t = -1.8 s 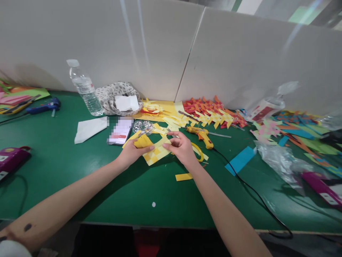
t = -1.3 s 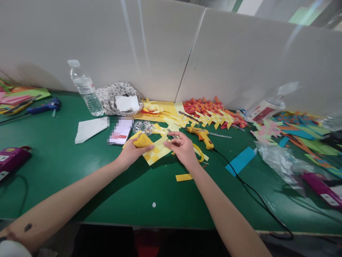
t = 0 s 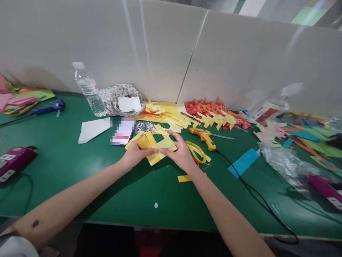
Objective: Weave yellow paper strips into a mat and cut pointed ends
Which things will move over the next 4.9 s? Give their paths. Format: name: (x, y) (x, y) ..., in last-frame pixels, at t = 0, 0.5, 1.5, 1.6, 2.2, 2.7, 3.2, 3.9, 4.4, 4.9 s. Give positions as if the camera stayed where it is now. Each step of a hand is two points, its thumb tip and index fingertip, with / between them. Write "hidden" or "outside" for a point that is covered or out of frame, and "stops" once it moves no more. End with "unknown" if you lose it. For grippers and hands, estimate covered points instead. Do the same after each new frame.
woven yellow paper strip mat: (156, 148) (156, 148) (156, 148) (156, 148) (160, 141) (162, 140) (160, 143) (157, 154) stops
right hand: (161, 149)/(167, 131) (165, 144)/(168, 133) (166, 143)/(168, 144) (165, 144)/(167, 144) (165, 145)/(166, 141) (166, 143)/(169, 142) (164, 146)/(168, 145) (162, 148)/(169, 153) (161, 148)/(169, 154) (160, 151)/(164, 152)

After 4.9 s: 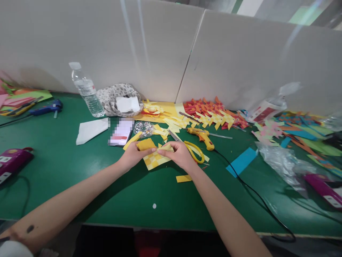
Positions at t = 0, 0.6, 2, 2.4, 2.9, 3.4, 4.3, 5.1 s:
right hand: (159, 151)/(162, 152) (162, 145)/(165, 147) (160, 149)/(163, 148) (160, 148)/(162, 147) (161, 147)/(166, 144) (160, 146)/(166, 142) stops

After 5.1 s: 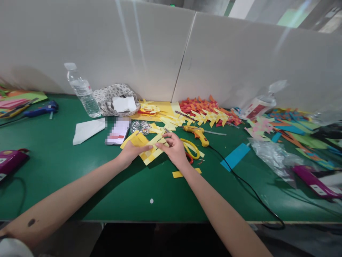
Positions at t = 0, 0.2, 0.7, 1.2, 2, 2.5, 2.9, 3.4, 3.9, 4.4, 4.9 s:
woven yellow paper strip mat: (149, 148) (149, 149) (149, 149) (150, 150) (150, 149) (150, 150) (157, 140) (158, 139) stops
right hand: (156, 145)/(162, 138) (156, 144)/(163, 138) (157, 143)/(162, 137) (158, 142)/(163, 136) (158, 141)/(163, 136) (159, 141)/(163, 135) (166, 135)/(172, 131) (167, 135)/(173, 130) stops

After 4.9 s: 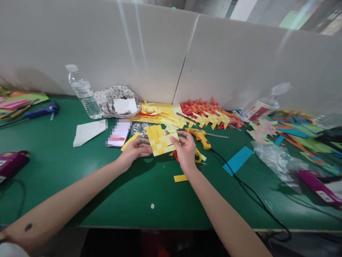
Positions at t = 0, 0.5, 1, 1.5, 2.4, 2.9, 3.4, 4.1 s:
woven yellow paper strip mat: (161, 141) (162, 141) (159, 142) (153, 151) (153, 151) (153, 153) (151, 151) (150, 149)
right hand: (172, 137)/(177, 134) (172, 137)/(178, 134) (170, 137)/(177, 134) (162, 143)/(167, 138) (163, 142)/(168, 138) (158, 147)/(165, 136) (157, 148)/(165, 134) (159, 145)/(166, 134)

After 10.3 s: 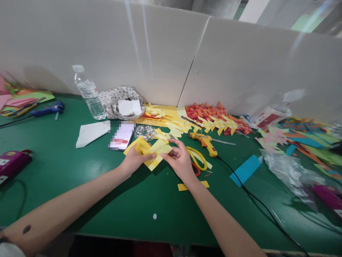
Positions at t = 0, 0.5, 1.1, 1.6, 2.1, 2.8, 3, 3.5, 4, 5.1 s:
woven yellow paper strip mat: (153, 153) (153, 151) (153, 151) (157, 144) (155, 146) (154, 156) (154, 155) (156, 160) (156, 161) (158, 155)
left hand: (157, 154)/(153, 147) (156, 153)/(152, 146) (155, 152)/(152, 145) (158, 153)/(153, 141) (159, 156)/(156, 144) (156, 150)/(155, 148) (156, 151)/(154, 149) (159, 156)/(159, 152) (158, 154)/(159, 152) (157, 152)/(156, 147)

